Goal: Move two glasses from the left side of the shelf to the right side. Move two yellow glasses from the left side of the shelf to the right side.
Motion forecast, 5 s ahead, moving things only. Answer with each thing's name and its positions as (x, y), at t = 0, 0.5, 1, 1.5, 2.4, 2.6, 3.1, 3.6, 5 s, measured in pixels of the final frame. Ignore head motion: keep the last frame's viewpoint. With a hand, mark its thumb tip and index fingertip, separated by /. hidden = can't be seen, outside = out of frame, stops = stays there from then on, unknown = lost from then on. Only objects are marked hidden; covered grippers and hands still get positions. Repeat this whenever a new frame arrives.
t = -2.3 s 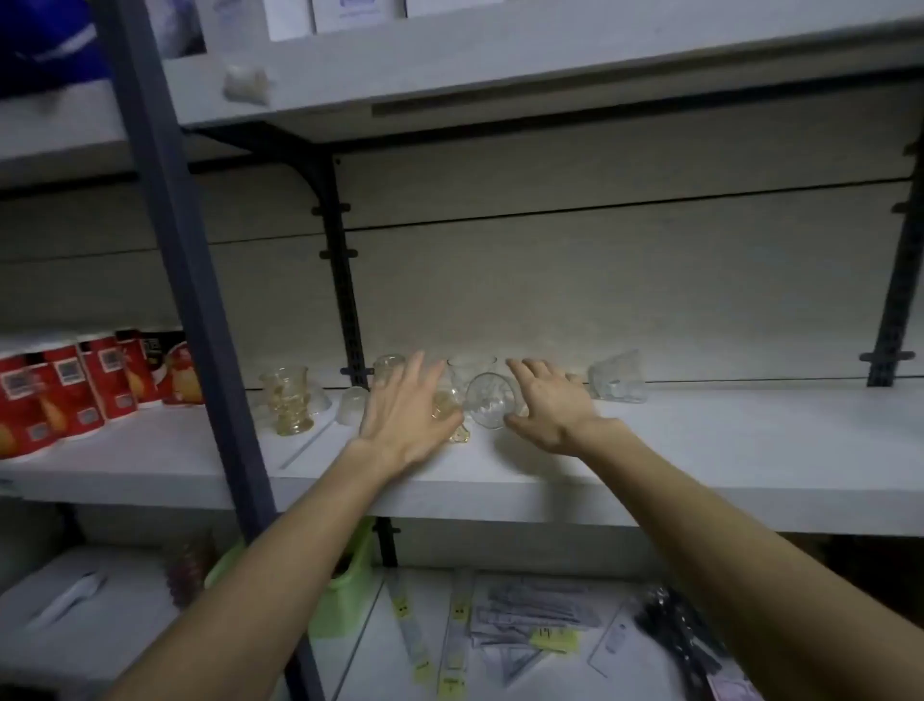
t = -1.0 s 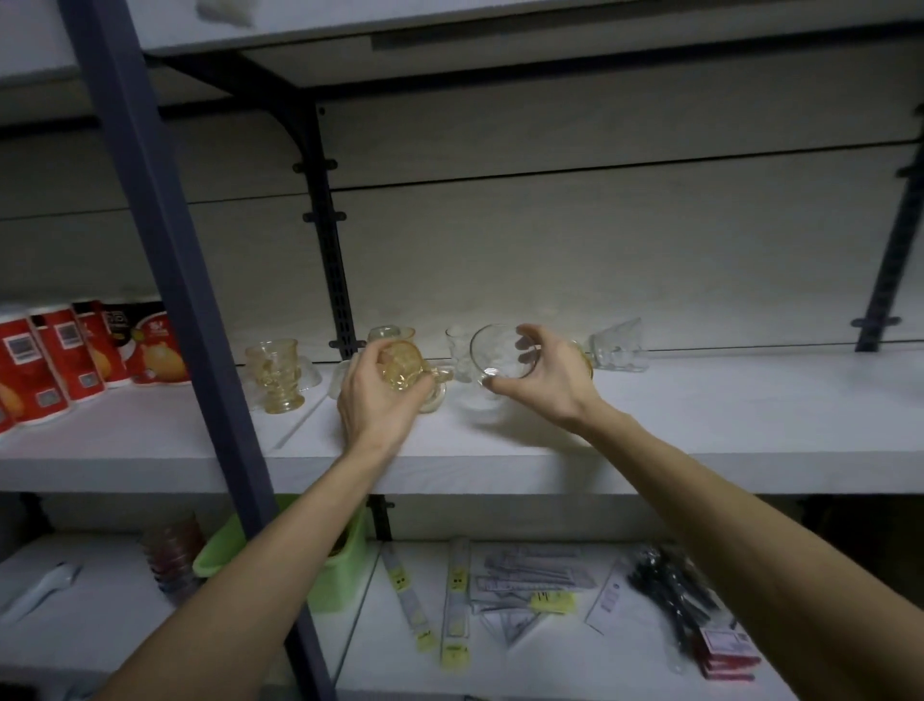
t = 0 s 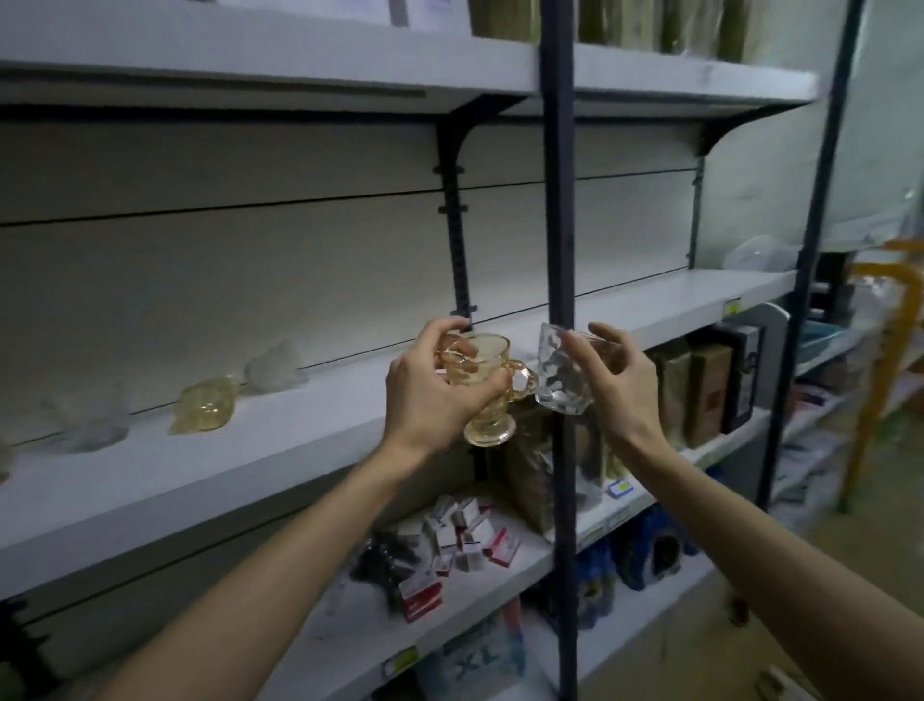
amber footed glass mug: (482, 384) (647, 308) (642, 294) (657, 284) (674, 267) (669, 267) stops
clear patterned glass tumbler: (569, 369) (713, 322) (704, 284) (701, 278) (698, 264) stops
left hand: (509, 372)/(470, 326) (670, 286)/(611, 276) (660, 273)/(617, 268) (676, 269)/(642, 266) (689, 259)/(658, 258) (687, 258)/(650, 258) (693, 250)/(670, 226) (609, 325)/(601, 292) outside
right hand: (567, 334)/(587, 321) (729, 294)/(736, 306) (704, 259)/(724, 265) (695, 266)/(713, 256) (702, 261)/(708, 249) (704, 258)/(709, 249) (706, 242)/(711, 224) (631, 337)/(617, 299) outside

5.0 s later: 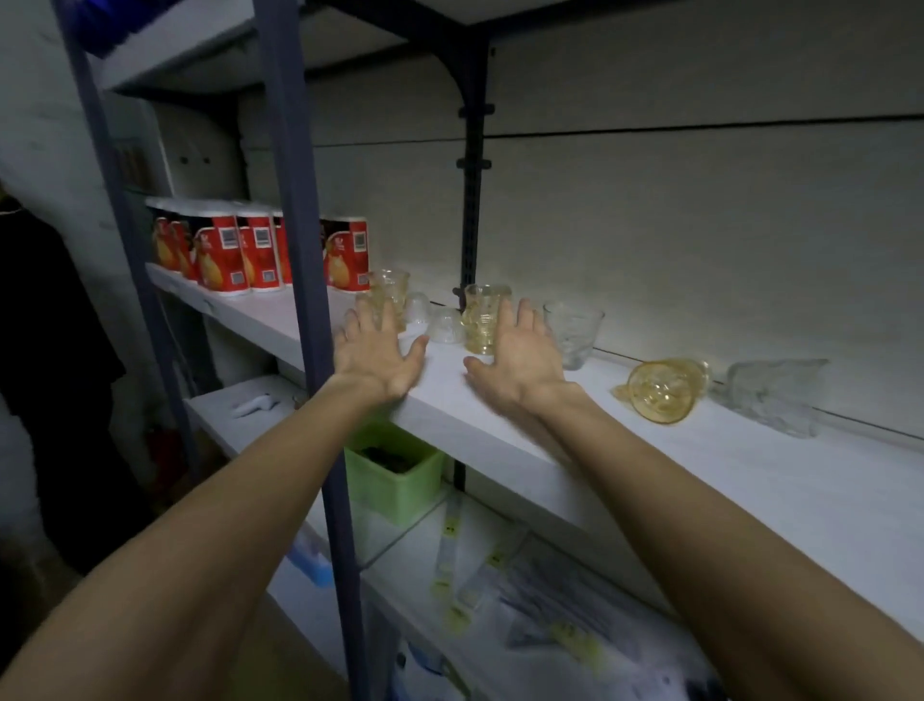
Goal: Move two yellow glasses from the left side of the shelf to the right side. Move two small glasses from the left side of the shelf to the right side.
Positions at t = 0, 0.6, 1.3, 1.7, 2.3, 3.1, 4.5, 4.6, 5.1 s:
amber footed glass mug: (387, 298) (382, 289) (431, 268) (902, 498) hidden hidden hidden hidden hidden
amber footed glass mug: (485, 318) (479, 308) (533, 317) outside hidden hidden hidden hidden hidden
left hand: (424, 336)/(385, 296) (408, 285)/(375, 277) (460, 273)/(416, 247) outside/(836, 400) unknown
right hand: (467, 357)/(510, 296) (453, 305)/(508, 290) (511, 311)/(577, 285) outside unknown

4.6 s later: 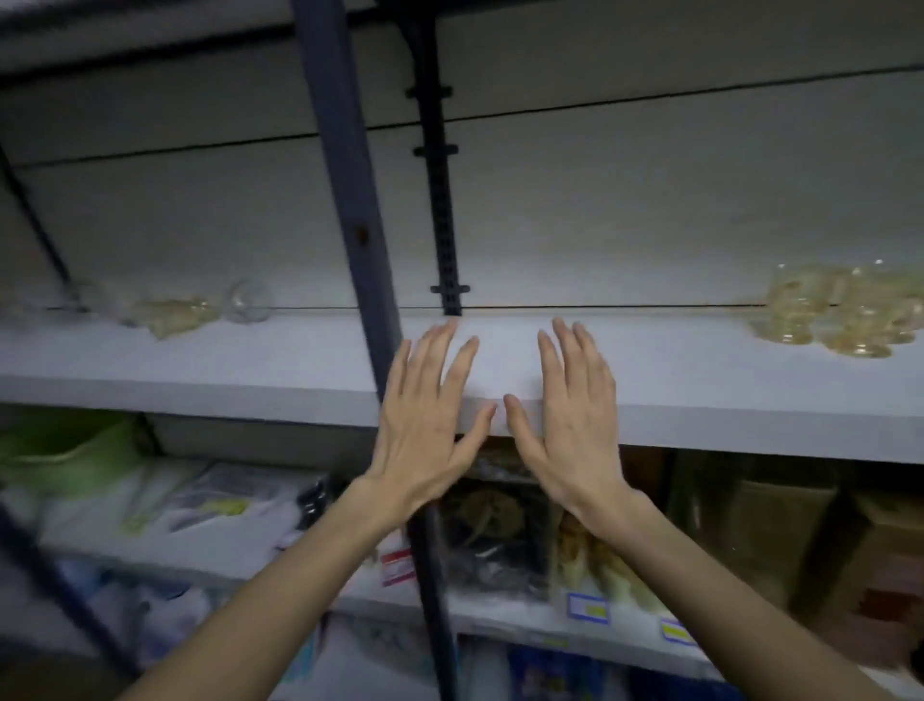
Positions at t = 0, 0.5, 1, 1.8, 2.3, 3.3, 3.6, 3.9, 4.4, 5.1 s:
small ribbed glass cup: (22, 324) (22, 324) (22, 324) (23, 319) (18, 321) (54, 334) (201, 439) (434, 443) (775, 335) outside
clear patterned glass tumbler: (73, 303) (73, 303) (73, 303) (65, 300) (69, 310) (145, 372) (335, 472) (628, 517) outside outside
left hand: (489, 401)/(471, 339) (78, 420)/(51, 380) (13, 345)/outside (30, 320)/(27, 309) (27, 327)/(19, 312) (71, 344)/(72, 309) (214, 476)/(226, 402) (452, 491)/(463, 406) (826, 350)/(770, 308) outside
right hand: (512, 393)/(543, 335) (85, 444)/(127, 381) (25, 358)/(63, 320) (38, 311)/(51, 274) (29, 327)/(52, 288) (67, 386)/(131, 315) (228, 487)/(364, 412) (536, 505)/(688, 491) outside outside

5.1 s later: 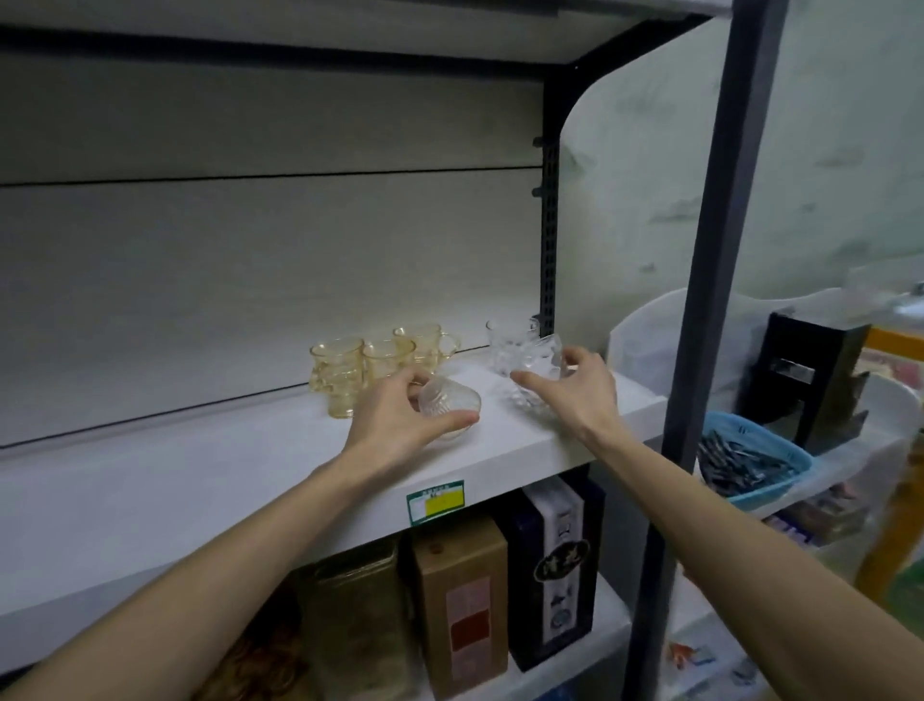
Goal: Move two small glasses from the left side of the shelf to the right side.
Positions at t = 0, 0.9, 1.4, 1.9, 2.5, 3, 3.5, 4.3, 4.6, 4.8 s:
small ribbed glass cup: (449, 400) (247, 415) (111, 448) (170, 429) stops
left hand: (477, 416)/(438, 382) (279, 420)/(249, 393) (127, 460)/(109, 430) (155, 446)/(98, 386) outside unknown
right hand: (513, 371)/(554, 357) (320, 439)/(314, 442) (173, 458)/(189, 444) (213, 446)/(224, 431) outside unknown

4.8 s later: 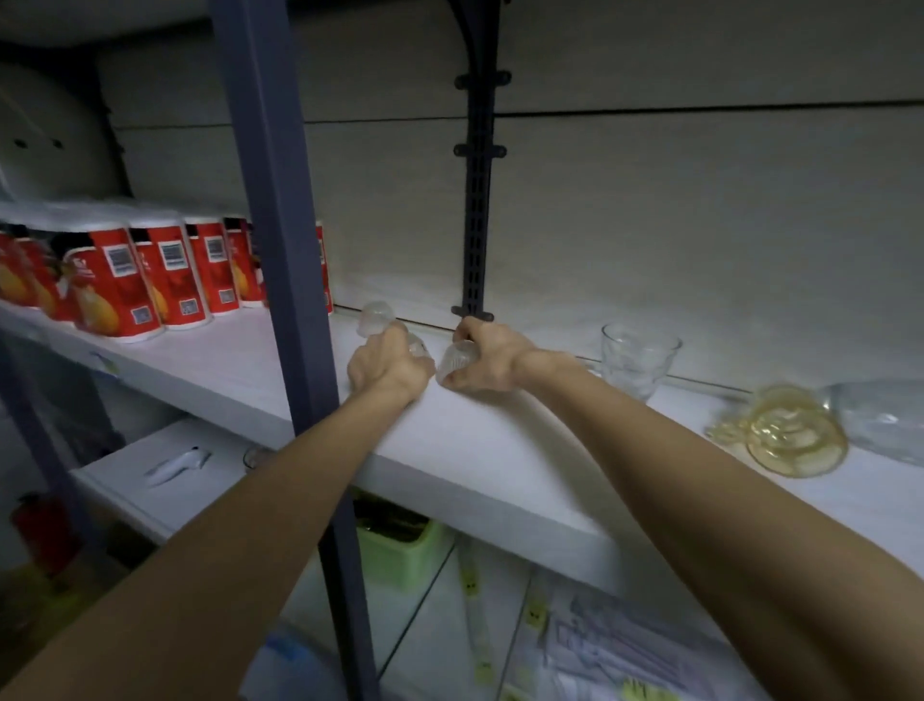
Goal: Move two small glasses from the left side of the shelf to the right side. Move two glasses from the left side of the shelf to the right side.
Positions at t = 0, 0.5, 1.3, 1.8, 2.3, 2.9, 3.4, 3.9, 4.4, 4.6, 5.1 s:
small ribbed glass cup: (409, 351) (546, 379) hidden hidden hidden hidden hidden hidden hidden hidden hidden
small ribbed glass cup: (458, 361) (669, 437) hidden hidden hidden hidden hidden hidden hidden hidden hidden
small ribbed glass cup: (377, 318) (377, 318) (377, 318) (377, 318) (377, 318) (377, 318) (377, 318) (377, 318) (377, 318) (377, 318) (407, 325)
left hand: (424, 357)/(405, 341) (580, 364)/(526, 351) unknown
right hand: (443, 381)/(458, 344) (621, 444)/(650, 398) unknown

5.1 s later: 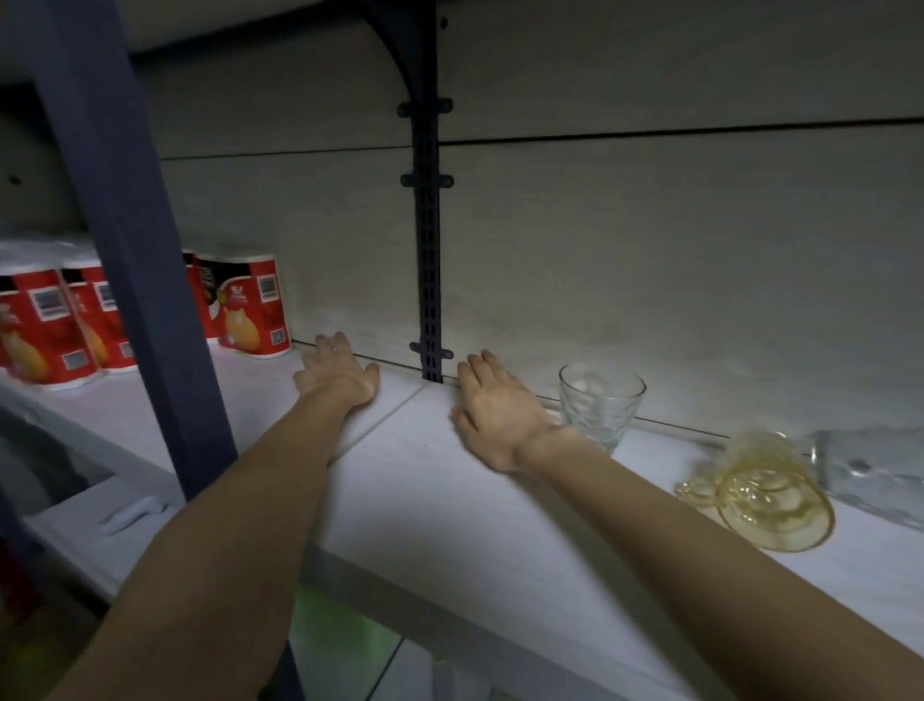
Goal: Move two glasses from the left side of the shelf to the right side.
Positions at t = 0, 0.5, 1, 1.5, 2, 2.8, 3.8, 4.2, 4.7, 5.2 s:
small ribbed glass cup: (369, 368) (394, 369) (473, 386) (742, 443) hidden hidden hidden hidden hidden hidden
clear patterned glass tumbler: (599, 406) (599, 406) (588, 411) outside hidden hidden hidden hidden hidden hidden
left hand: (372, 363)/(332, 334) (405, 375)/(375, 354) (496, 382)/(464, 352) (797, 446)/(716, 407) unknown
right hand: (456, 403)/(466, 358) (488, 394)/(486, 350) (554, 411)/(613, 364) outside unknown

